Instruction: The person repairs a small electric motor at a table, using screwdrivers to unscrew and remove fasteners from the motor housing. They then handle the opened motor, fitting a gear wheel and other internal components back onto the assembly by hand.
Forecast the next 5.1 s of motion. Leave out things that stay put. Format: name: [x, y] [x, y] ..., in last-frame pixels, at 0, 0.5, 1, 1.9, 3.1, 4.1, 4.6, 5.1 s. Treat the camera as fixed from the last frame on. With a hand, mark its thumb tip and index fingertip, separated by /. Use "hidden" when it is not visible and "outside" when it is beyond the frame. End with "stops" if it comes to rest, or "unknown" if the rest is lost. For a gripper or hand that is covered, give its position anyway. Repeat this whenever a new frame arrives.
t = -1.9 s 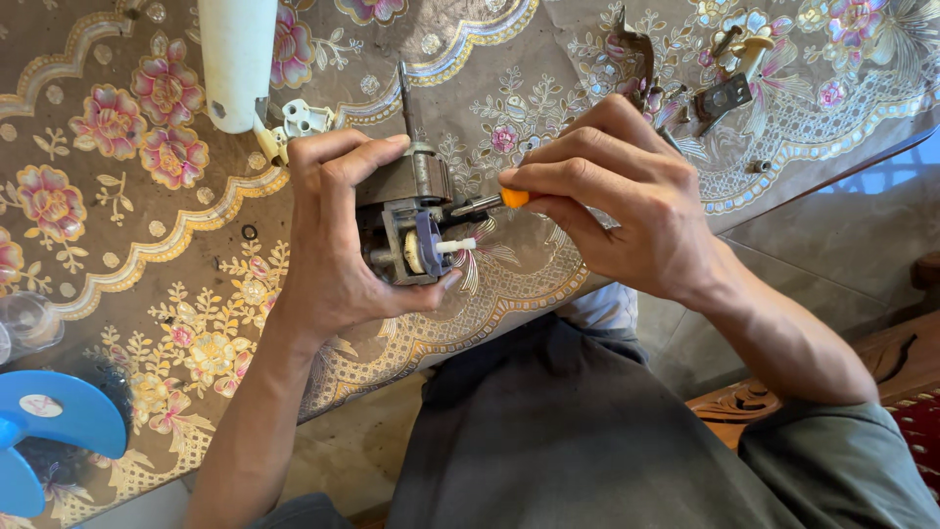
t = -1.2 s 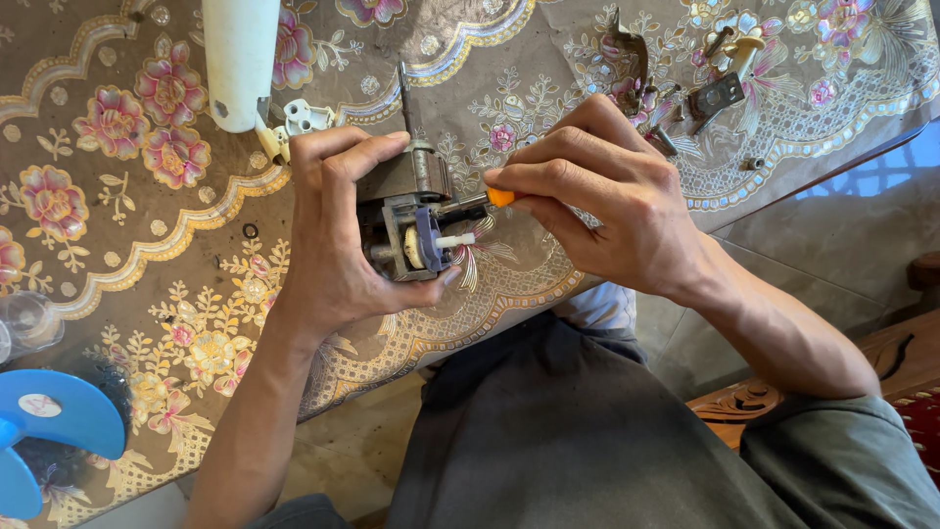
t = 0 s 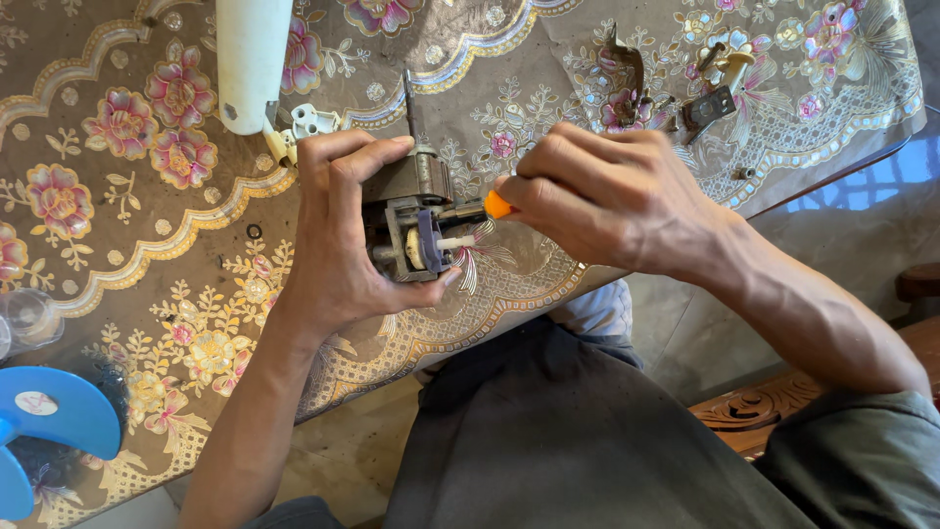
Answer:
small electric fan motor: [408, 213] [413, 214] [421, 211] [404, 206] [416, 209] [445, 200] [441, 195] [408, 179]
orange-handled screwdriver: [499, 206] [509, 213] [517, 204] [492, 211] hidden [524, 203] [551, 169] [567, 178]
left hand: [457, 267]/[401, 141] [460, 270]/[405, 145] [469, 270]/[412, 141] [456, 266]/[398, 134] [456, 270]/[414, 136] [475, 261]/[450, 127] [482, 256]/[439, 124] [443, 254]/[378, 120]
right hand: [507, 207]/[509, 189] [512, 246]/[517, 203] [506, 225]/[528, 208] [482, 204]/[512, 210] [523, 195]/[506, 180] [533, 219]/[529, 203] [555, 187]/[557, 170] [544, 229]/[547, 191]

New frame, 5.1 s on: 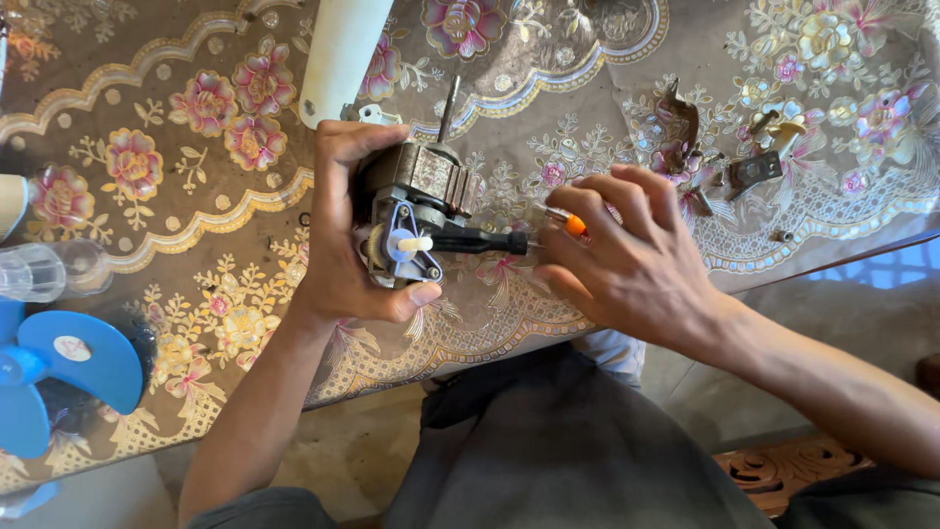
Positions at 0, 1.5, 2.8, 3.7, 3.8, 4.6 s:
small electric fan motor: [416, 206] [459, 269] [479, 268] [482, 261] [490, 273] [541, 195]
orange-handled screwdriver: [574, 225] [631, 222] stops
black-handled screwdriver: [535, 244] [580, 286] [602, 293] [594, 302] [606, 305] [636, 268]
left hand: [439, 283]/[396, 146] [473, 325]/[472, 213] [502, 317]/[495, 220] [528, 316]/[506, 211] [534, 324]/[515, 218] [542, 171]/[548, 167]
right hand: [544, 271]/[552, 235] [582, 292]/[546, 275] [619, 298]/[562, 285] [591, 310]/[558, 285] [609, 341]/[576, 283] [645, 283]/[595, 240]

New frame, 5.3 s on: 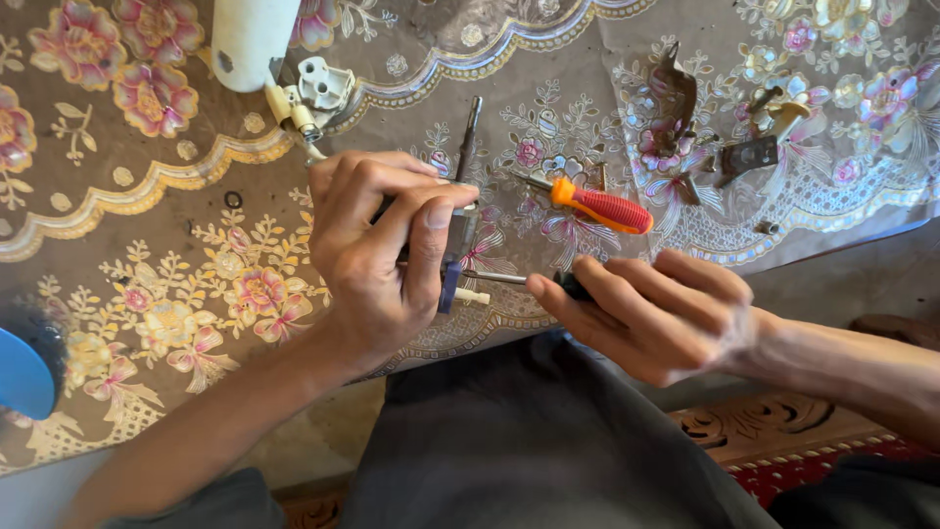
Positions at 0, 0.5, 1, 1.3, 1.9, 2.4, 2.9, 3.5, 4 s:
small electric fan motor: [457, 240] [464, 211] [470, 279] [451, 337] [454, 303] [432, 256] [364, 225] [459, 250] [495, 180]
black-handled screwdriver: [567, 285] [575, 284] [607, 299] [611, 293] [569, 277] stops
left hand: [453, 197]/[466, 189] [461, 176]/[471, 169] [454, 250]/[480, 212] [466, 406]/[434, 256] [467, 354]/[458, 270] [472, 339]/[372, 235] [426, 322]/[259, 225] [465, 275]/[480, 259] [513, 251]/[534, 143]
right hand: [569, 288]/[528, 276] [576, 305]/[527, 263] [606, 333]/[573, 284] [617, 349]/[577, 311] [618, 312]/[623, 299] [683, 274]/[677, 244] [660, 235]/[661, 212] [838, 312]/[880, 286] [854, 303]/[888, 273]

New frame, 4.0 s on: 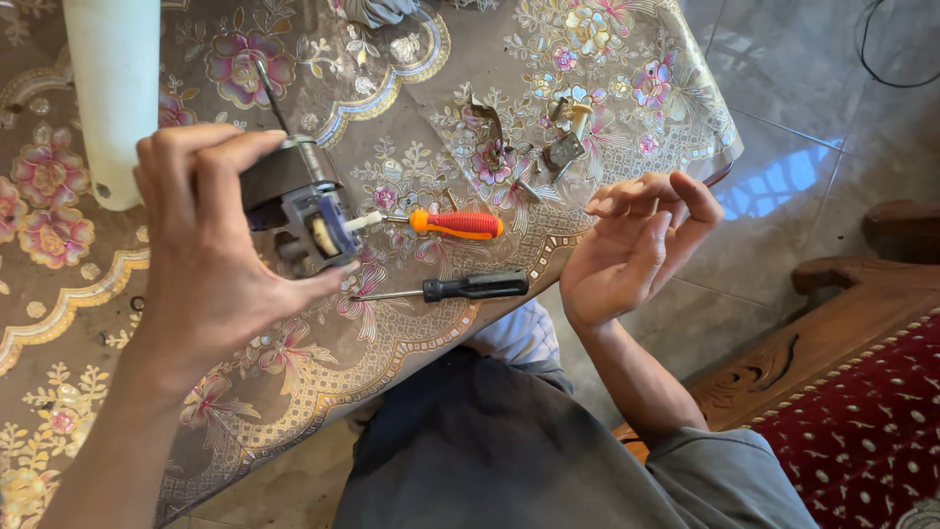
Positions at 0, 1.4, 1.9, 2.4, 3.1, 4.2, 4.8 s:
small electric fan motor: [297, 198] [314, 212] [302, 201] stops
curved metal link arm: [489, 122] [489, 122] [489, 122] [486, 79] [471, 68] [471, 75] [484, 90]
left hand: [340, 262]/[268, 142] [310, 295]/[307, 160] [325, 302]/[238, 136] [260, 295]/[31, 133] [192, 253]/outside [346, 283]/[218, 150] [342, 206]/[212, 118]
right hand: [662, 220]/[680, 185] [568, 152]/[576, 106] [559, 109]/[563, 79] [470, 89]/[487, 99] [467, 86]/[466, 61] [475, 115]/[468, 97] [683, 58]/[706, 36]

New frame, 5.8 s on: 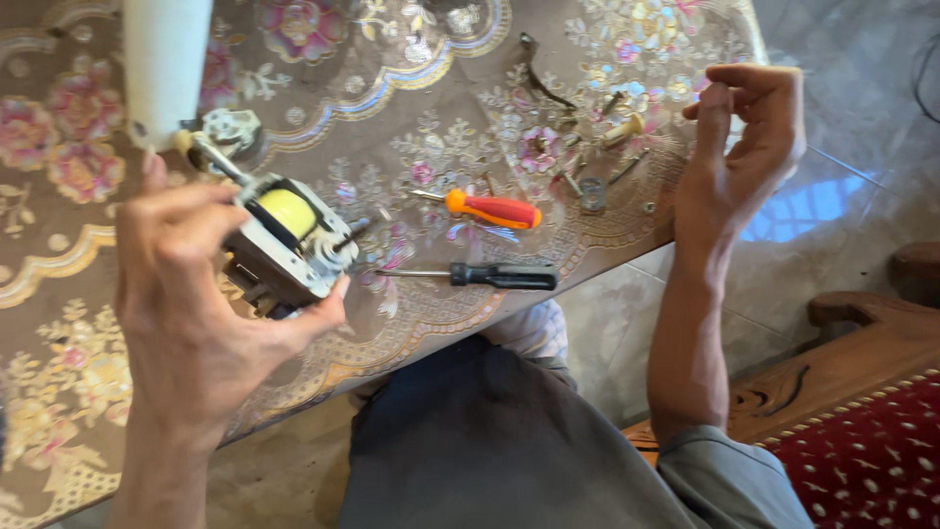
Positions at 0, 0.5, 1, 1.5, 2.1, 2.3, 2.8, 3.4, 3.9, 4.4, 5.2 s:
small electric fan motor: [286, 242] [238, 291] [238, 287] [246, 282] [227, 274] [217, 274] [171, 279] [219, 265] [147, 254] [86, 257] [111, 253]
curved metal link arm: [538, 79] [538, 79] [538, 79] [478, 58] [324, 155] [336, 137] [333, 96] [250, 79] [283, 32] [270, 83] [299, 90]
white plastic fan stand column: [166, 68] [166, 68] [166, 68] [166, 68] [166, 68] [166, 68] [166, 68] [166, 68] [102, 37] outside [171, 21]
left hand: [336, 272]/[235, 218] [260, 339]/[205, 311] [255, 345]/[208, 279] [265, 318]/[204, 257] [248, 321]/[177, 228] [250, 324]/[169, 227] [192, 345]/[17, 269] [264, 290]/[140, 283] [217, 279]/[51, 304] [76, 287]/[48, 341] [192, 257]/[32, 309]
right hand: [716, 74]/[712, 77] [638, 147]/[635, 131] [577, 125]/[575, 108] [467, 92]/[482, 85] [292, 211]/[310, 192] [298, 185]/[315, 173] [292, 148]/[304, 137] [206, 141]/[221, 128] [239, 88]/[255, 77] [225, 133]/[229, 110] [274, 118]/[271, 103]

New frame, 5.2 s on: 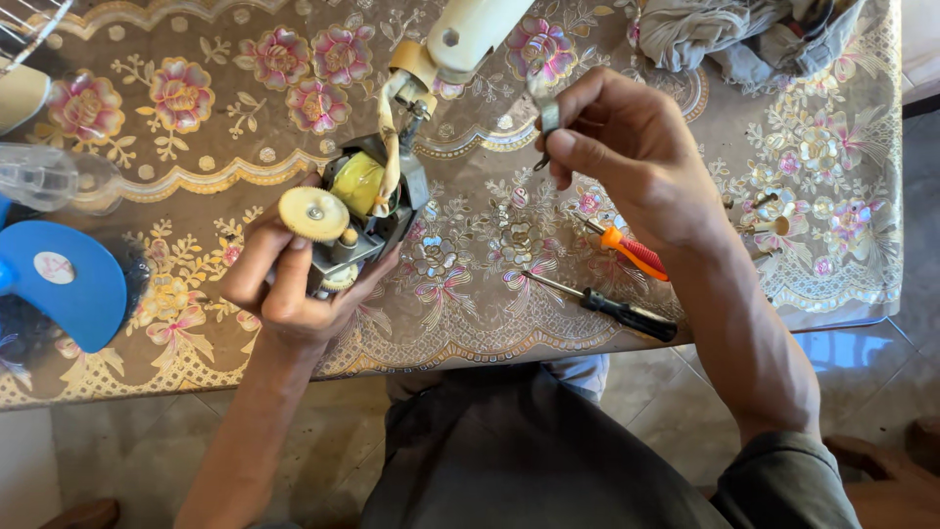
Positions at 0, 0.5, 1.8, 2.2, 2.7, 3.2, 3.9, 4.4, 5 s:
small electric fan motor: [360, 209] [350, 199] [399, 233] [401, 231] [395, 220] [406, 227] [398, 224] [394, 222] [352, 191]
curved metal link arm: [548, 121] [528, 130] [525, 170] [525, 170] [555, 110] [521, 132] [536, 201] [496, 157] [491, 185]
white plastic fan stand column: [477, 29] [476, 38] [524, 73] [527, 69] [525, 69] [531, 73] [527, 79] [525, 81] [520, 85]
left hand: [396, 232]/[302, 239] [388, 237]/[274, 216] [425, 259]/[342, 262] [421, 255]/[348, 261] [419, 257]/[337, 246] [425, 255]/[354, 258] [425, 255]/[341, 247] [423, 250]/[330, 235] [391, 245]/[278, 173]
right hand: [558, 144]/[560, 130] [542, 152]/[540, 139] [557, 166]/[535, 174] [556, 162]/[536, 166] [571, 115]/[566, 125] [542, 133]/[537, 141] [533, 201]/[543, 194] [521, 181]/[532, 163] [504, 198]/[510, 169]

